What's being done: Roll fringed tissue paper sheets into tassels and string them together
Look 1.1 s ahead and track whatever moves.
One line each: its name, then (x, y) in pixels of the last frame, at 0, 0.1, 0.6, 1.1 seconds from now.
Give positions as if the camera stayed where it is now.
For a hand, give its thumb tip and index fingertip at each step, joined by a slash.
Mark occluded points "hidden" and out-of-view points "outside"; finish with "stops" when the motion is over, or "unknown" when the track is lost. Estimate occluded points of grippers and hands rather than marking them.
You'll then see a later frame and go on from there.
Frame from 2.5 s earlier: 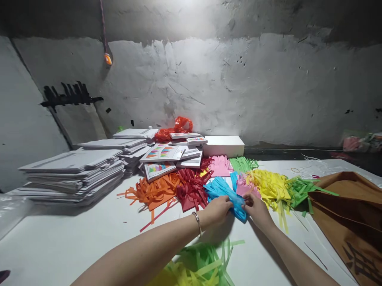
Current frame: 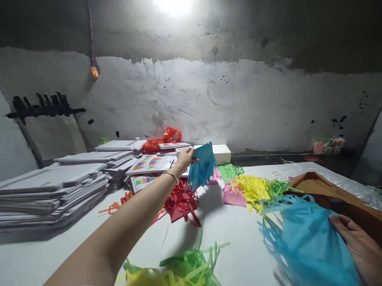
stack of blue fringed tissue paper: (202, 164) (209, 167) (221, 192) (221, 192)
blue fringed tissue sheet: (291, 238) (314, 255) outside outside
left hand: (200, 152)/(199, 152) (208, 159)/(207, 158) outside unknown

